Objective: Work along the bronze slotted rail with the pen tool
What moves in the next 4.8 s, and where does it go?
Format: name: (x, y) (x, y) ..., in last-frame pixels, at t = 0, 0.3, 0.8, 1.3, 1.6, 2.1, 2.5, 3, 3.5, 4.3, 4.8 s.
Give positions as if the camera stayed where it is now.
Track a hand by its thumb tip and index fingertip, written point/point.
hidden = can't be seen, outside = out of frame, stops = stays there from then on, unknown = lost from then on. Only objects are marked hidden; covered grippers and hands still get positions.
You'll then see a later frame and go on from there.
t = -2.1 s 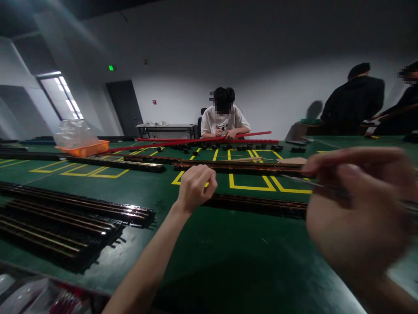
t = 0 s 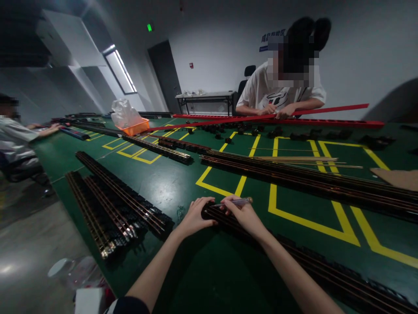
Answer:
pen tool with metal tip: (235, 202) (236, 203) (240, 202) (264, 221) (265, 228) (262, 208) (252, 195) (230, 182) (231, 184) (232, 184) (237, 186)
long bronze slotted rail: (300, 256) (296, 260) (291, 257) (295, 256) (301, 256) (293, 241) (283, 227) (269, 219) (273, 222) (275, 225) (284, 229)
left hand: (214, 222)/(216, 200) (212, 219)/(215, 200) (212, 218)/(215, 202) (215, 217)/(216, 204) (216, 209)/(217, 199) (209, 201)/(212, 192) (209, 200)/(208, 185) stops
right hand: (224, 199)/(222, 205) (225, 199)/(221, 204) (227, 200)/(223, 205) (248, 213)/(244, 212) (255, 222)/(252, 215) (251, 201)/(248, 200) (238, 190)/(234, 193) (221, 181)/(222, 185) (221, 182)/(221, 186) (223, 182)/(223, 187) (226, 183)/(226, 188)

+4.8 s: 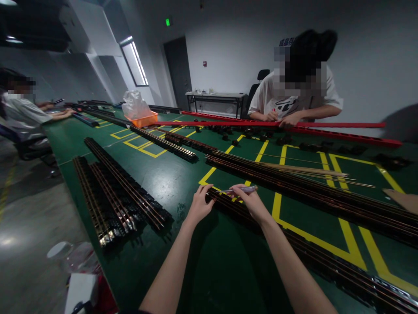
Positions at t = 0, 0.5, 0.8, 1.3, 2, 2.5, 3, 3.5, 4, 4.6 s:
pen tool with metal tip: (242, 190) (249, 193) (253, 195) (248, 197) (252, 196) (257, 197) (259, 197) (259, 197) (253, 198) (258, 198)
long bronze slotted rail: (297, 246) (304, 249) (307, 253) (308, 253) (308, 252) (309, 256) (307, 253) (305, 252) stops
left hand: (211, 199)/(214, 186) (210, 199)/(216, 188) (210, 199)/(218, 191) (206, 198)/(214, 190) (216, 204)/(219, 190) (219, 203)/(220, 192) (215, 200)/(221, 192) (215, 200)/(222, 192) (210, 198)/(219, 192) (223, 207)/(223, 192)
right hand: (232, 187)/(230, 191) (238, 189)/(237, 194) (242, 192)/(240, 196) (238, 193)/(236, 196) (241, 192)/(239, 197) (246, 193)/(244, 198) (248, 194)/(246, 198) (247, 193)/(245, 198) (241, 194)/(239, 197) (247, 193)/(246, 198)

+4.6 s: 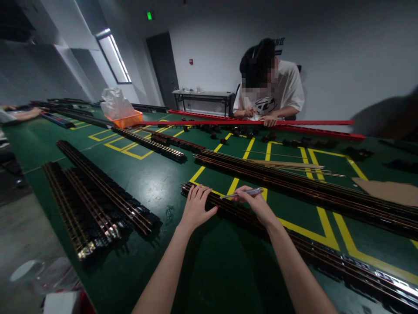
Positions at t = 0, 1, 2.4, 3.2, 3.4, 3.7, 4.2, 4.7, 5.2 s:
long bronze slotted rail: (287, 239) (288, 241) (284, 238) (280, 236) (280, 237) (278, 235) (276, 233) (273, 232) (273, 231)

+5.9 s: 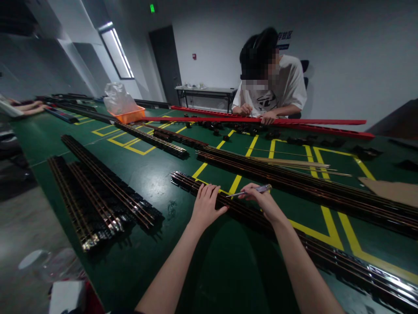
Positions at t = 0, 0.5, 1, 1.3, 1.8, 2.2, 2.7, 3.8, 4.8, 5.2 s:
long bronze slotted rail: (275, 228) (274, 228) (271, 225) (270, 225) (270, 224) (268, 224) (268, 224) (266, 223) (262, 221) (262, 222)
left hand: (226, 205)/(221, 188) (222, 203)/(223, 189) (216, 200)/(224, 190) (213, 198)/(223, 190) (213, 198)/(223, 191) (210, 197)/(220, 190) (222, 207)/(224, 189) (218, 201)/(221, 189) (213, 199)/(221, 190) (213, 199)/(221, 190)

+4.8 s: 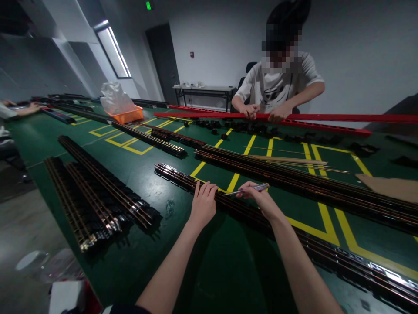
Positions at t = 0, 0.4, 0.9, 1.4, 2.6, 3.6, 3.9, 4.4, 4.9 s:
left hand: (211, 197)/(219, 189) (211, 197)/(219, 189) (208, 197)/(217, 188) (218, 203)/(220, 188) (214, 197)/(218, 187) (211, 196)/(216, 186) (212, 197)/(219, 189) (225, 206)/(221, 190) (223, 203)/(221, 190)

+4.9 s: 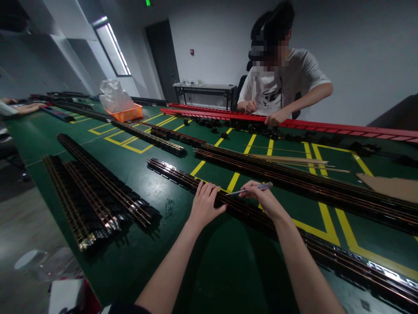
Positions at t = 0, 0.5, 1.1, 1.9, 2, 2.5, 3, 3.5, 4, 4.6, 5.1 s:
left hand: (223, 203)/(221, 189) (218, 199)/(220, 188) (213, 197)/(219, 188) (216, 201)/(221, 190) (218, 203)/(221, 190) (226, 205)/(220, 186) (225, 203)/(220, 187) (220, 201)/(219, 187) (215, 198)/(220, 188) (214, 198)/(221, 189) (219, 203)/(223, 190)

